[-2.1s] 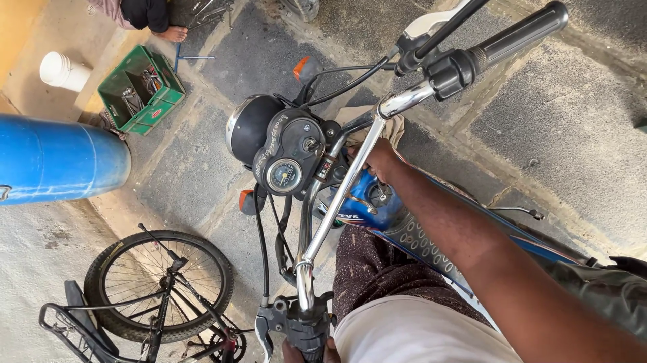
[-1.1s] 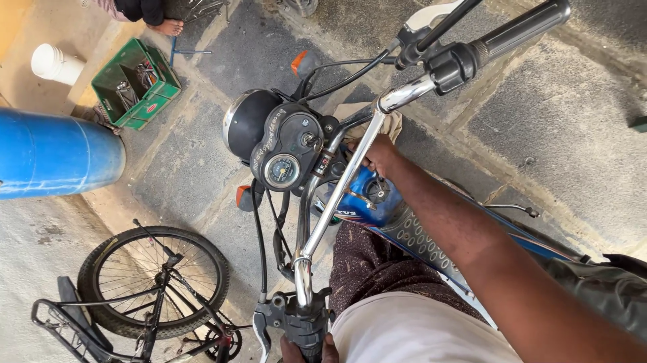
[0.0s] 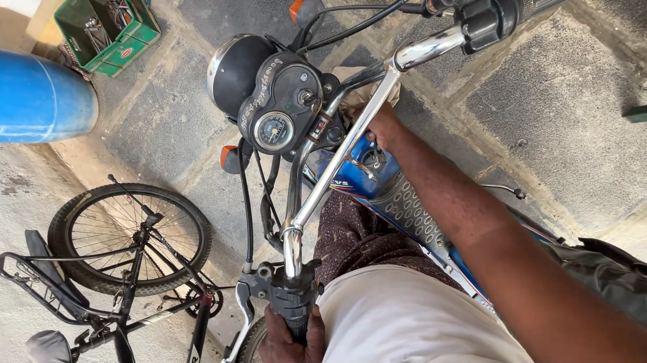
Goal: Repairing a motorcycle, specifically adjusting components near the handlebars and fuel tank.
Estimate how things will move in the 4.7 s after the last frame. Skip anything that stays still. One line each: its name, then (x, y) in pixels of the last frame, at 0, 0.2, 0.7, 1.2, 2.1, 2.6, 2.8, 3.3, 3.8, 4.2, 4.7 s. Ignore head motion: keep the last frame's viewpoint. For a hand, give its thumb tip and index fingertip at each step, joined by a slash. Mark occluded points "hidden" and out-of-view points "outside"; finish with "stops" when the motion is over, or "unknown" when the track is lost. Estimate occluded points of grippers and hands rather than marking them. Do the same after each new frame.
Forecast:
left hand: (312, 309)/(284, 291) (314, 309)/(288, 290) (314, 307)/(289, 291) (311, 307)/(274, 293) (316, 306)/(284, 291) (311, 311)/(271, 299) (316, 309)/(285, 298) (309, 310)/(279, 297) (308, 313)/(264, 305) (308, 314)/(267, 308) (311, 314)/(274, 301)

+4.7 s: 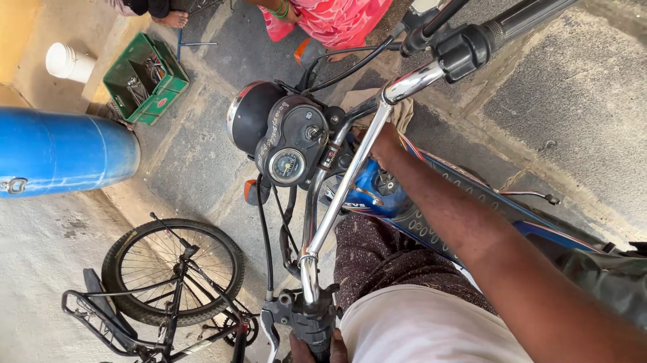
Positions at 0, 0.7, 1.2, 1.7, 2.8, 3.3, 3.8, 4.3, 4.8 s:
chrome motorcycle handlebar: (349, 179) (347, 179) (348, 173) (354, 165) (352, 167) (348, 169) (346, 168) (346, 167) (329, 153)
left hand: (331, 332)/(296, 321) (326, 333)/(289, 327) (328, 327)/(299, 314) (331, 329)/(307, 315) (330, 327)/(303, 313) (328, 326)/(296, 308) (325, 327)/(294, 305) (327, 327)/(294, 310) (336, 329)/(296, 310)
right hand: (355, 131)/(362, 136) (357, 136)/(359, 140) (353, 130)/(361, 139) (349, 126)/(365, 124) (356, 132)/(358, 136) (349, 127)/(362, 138) (358, 129)/(356, 135) (357, 129)/(358, 133) (476, 172)/(472, 177)

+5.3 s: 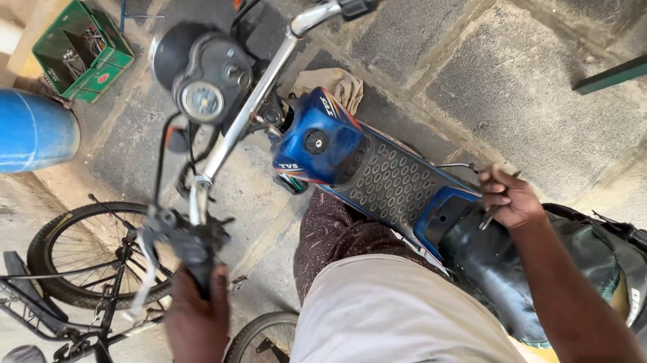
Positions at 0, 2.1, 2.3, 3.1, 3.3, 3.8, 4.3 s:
chrome motorcycle handlebar: (248, 109) hidden hidden (253, 127) stops
metal spanner: (496, 204) hidden hidden (515, 209) (481, 240) (397, 316) hidden
dark grey plastic cover: hidden (291, 193) (282, 191) (316, 216) (328, 260) (352, 287) (337, 206)
left hand: (221, 269)/(191, 260) (310, 216)/(306, 204) (307, 198)/(300, 190) (303, 236)/(297, 223) (314, 260)/(313, 243) (337, 264)/(338, 245) (312, 252)/(320, 249)

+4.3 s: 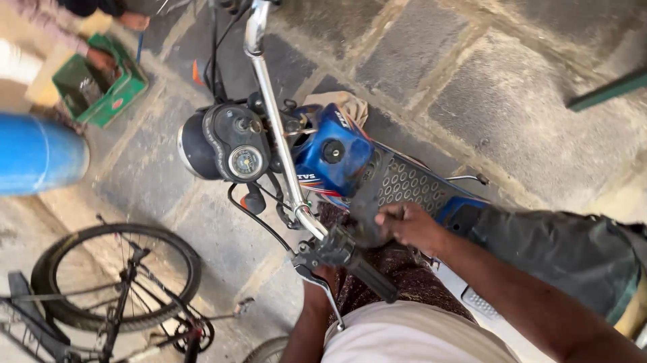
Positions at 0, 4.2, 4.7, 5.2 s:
chrome motorcycle handlebar: (276, 129) hidden (311, 191) (270, 159)
metal spanner: hidden (332, 183) (346, 149) (362, 114)
dark grey plastic cover: (368, 207) (285, 176) (285, 170) (285, 164)
right hand: (378, 219)/(380, 227) (296, 173)/(315, 134) (331, 142)/(331, 131) (327, 125)/(316, 116)

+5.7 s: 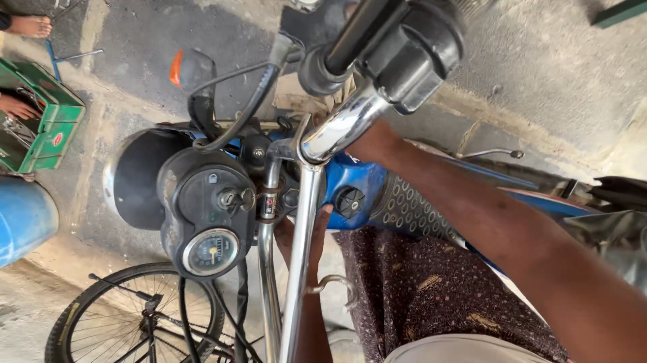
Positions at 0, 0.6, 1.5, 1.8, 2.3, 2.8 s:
dark grey plastic cover: (315, 194) (312, 194) (306, 194) (302, 191) (305, 193) (299, 195)
left hand: (331, 210)/(280, 200) (318, 198)/(286, 184) (321, 206)/(297, 194) (319, 201)/(294, 191) (323, 198)/(294, 196) (320, 203)/(289, 191)
right hand: (337, 137)/(325, 129) (324, 166)/(318, 158) (305, 167)/(296, 152) (304, 167)/(301, 155) (304, 166)/(298, 150) (303, 171)/(301, 163)

